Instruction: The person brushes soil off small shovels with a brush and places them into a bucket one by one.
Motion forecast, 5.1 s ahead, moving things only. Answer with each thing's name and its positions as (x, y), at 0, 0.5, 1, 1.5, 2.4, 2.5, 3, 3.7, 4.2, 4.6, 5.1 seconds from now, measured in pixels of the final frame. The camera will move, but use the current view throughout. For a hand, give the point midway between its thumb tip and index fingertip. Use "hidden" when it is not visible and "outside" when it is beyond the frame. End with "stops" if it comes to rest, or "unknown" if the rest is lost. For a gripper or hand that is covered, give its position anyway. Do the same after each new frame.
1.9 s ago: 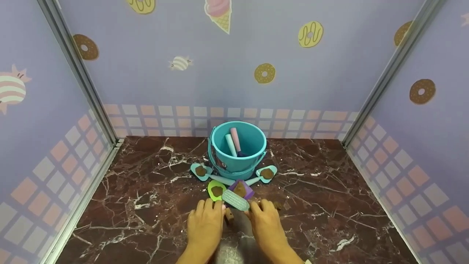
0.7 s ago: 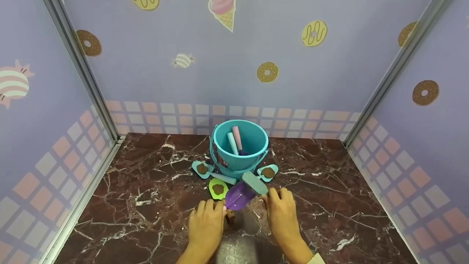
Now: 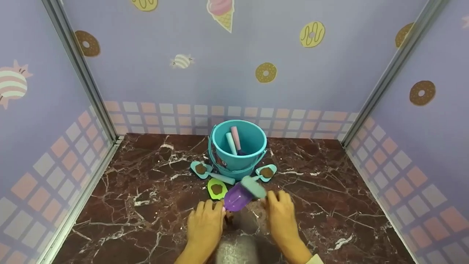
teal scrub brush: (257, 190) (255, 193) (249, 197) (261, 188) (242, 200) (248, 194) (243, 198) (249, 195) (263, 185) (244, 202) (267, 186)
left hand: (220, 204) (222, 203) (223, 203) (224, 209) (225, 205) (227, 206) (227, 205) (227, 206) (228, 210) (228, 206) (229, 212)
right hand: (261, 197) (260, 198) (253, 202) (267, 194) (247, 202) (253, 198) (249, 200) (255, 199) (267, 191) (251, 206) (271, 192)

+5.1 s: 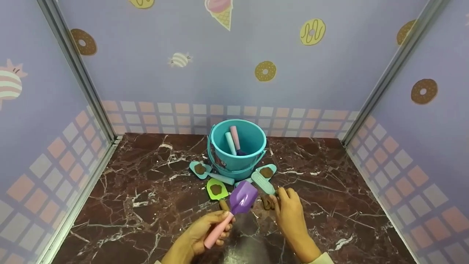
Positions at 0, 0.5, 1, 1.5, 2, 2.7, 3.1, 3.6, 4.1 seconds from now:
teal scrub brush: (267, 187) (269, 190) (268, 193) (267, 195) (266, 195) (265, 196) (263, 195) (262, 194) (256, 195)
purple shovel with pink handle: (232, 213) (230, 187) (240, 162) (241, 145) (233, 148) (246, 145) stops
green shovel with wooden handle: (220, 198) (220, 198) (220, 198) (220, 198) (220, 198) (220, 198) (219, 196) (211, 195) (220, 202)
left hand: (228, 213) (227, 189) (233, 162) (230, 147) (222, 137) (218, 175) (216, 203) (205, 197) (211, 200)
right hand: (271, 192) (273, 196) (273, 200) (271, 202) (271, 201) (269, 201) (267, 201) (266, 201) (260, 201)

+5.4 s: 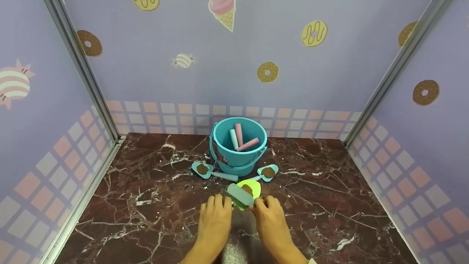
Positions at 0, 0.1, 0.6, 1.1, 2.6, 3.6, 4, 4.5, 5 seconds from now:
teal scrub brush: (245, 198) (248, 197) (255, 191) (260, 192) (262, 192) (267, 189) (257, 193) (244, 203) (256, 191)
right hand: (251, 204) (253, 203) (260, 198) (263, 198) (266, 198) (273, 195) (262, 199) (251, 206) (260, 196)

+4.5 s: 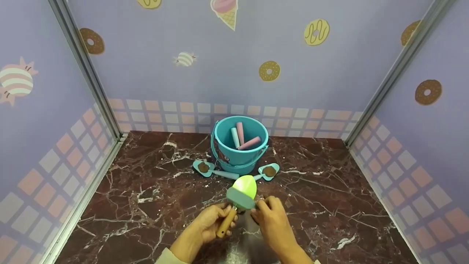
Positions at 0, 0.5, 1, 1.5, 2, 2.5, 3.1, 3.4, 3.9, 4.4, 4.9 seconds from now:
teal scrub brush: (245, 201) (256, 189) (257, 190) (244, 201) (261, 186) (253, 193) (267, 186) (267, 189) (264, 192) stops
green shovel with wooden handle: (235, 208) (235, 207) (235, 208) (235, 208) (235, 208) (234, 208) (233, 200) (224, 171) (229, 149) (239, 142) (232, 142)
left hand: (232, 204) (233, 205) (233, 206) (233, 204) (234, 207) (232, 206) (230, 201) (217, 169) (221, 147) (230, 136) (229, 137)
right hand: (252, 205) (261, 194) (262, 194) (252, 203) (265, 192) (258, 198) (272, 191) (272, 195) (269, 198) stops

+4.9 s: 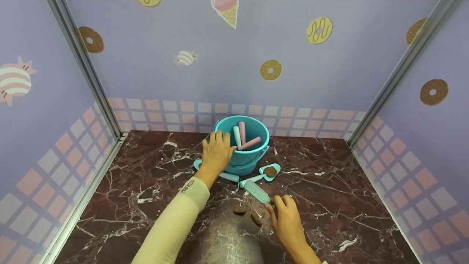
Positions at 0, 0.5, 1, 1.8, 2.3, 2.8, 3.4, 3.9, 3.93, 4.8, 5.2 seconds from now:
teal scrub brush: (262, 195) (262, 194) (263, 196) (274, 192) (265, 194) (259, 194) (257, 192) (263, 190) (263, 189) (265, 189) (255, 196)
light blue shovel: (261, 176) (261, 176) (260, 179) (247, 182) (241, 192) (242, 196) (241, 196) (241, 200) stops
left hand: (229, 138) (238, 178) (248, 180) (238, 184) (228, 192) (229, 199) (228, 200) (228, 203) (228, 203) (228, 199) (226, 203)
right hand: (266, 201) (266, 200) (268, 201) (278, 199) (269, 200) (264, 200) (262, 199) (268, 196) (268, 196) (270, 196) (262, 201)

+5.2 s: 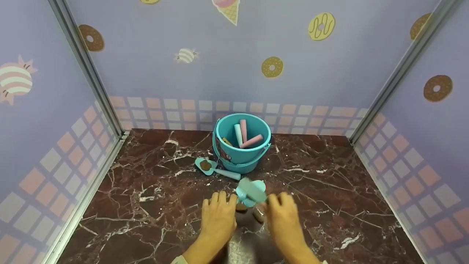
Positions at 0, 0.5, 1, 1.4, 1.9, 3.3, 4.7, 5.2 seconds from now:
teal scrub brush: (257, 194) (281, 180) (261, 193) (257, 192) (272, 185) (251, 198) (279, 182) (285, 184)
light blue shovel: (240, 197) (240, 202) (239, 200) (238, 199) (238, 203) (235, 205) (242, 209) (243, 169)
left hand: (228, 201) (227, 204) (225, 201) (225, 201) (227, 202) (232, 204) (237, 209) (233, 171)
right hand: (264, 198) (282, 187) (266, 199) (263, 197) (276, 191) (258, 201) (282, 189) (288, 191)

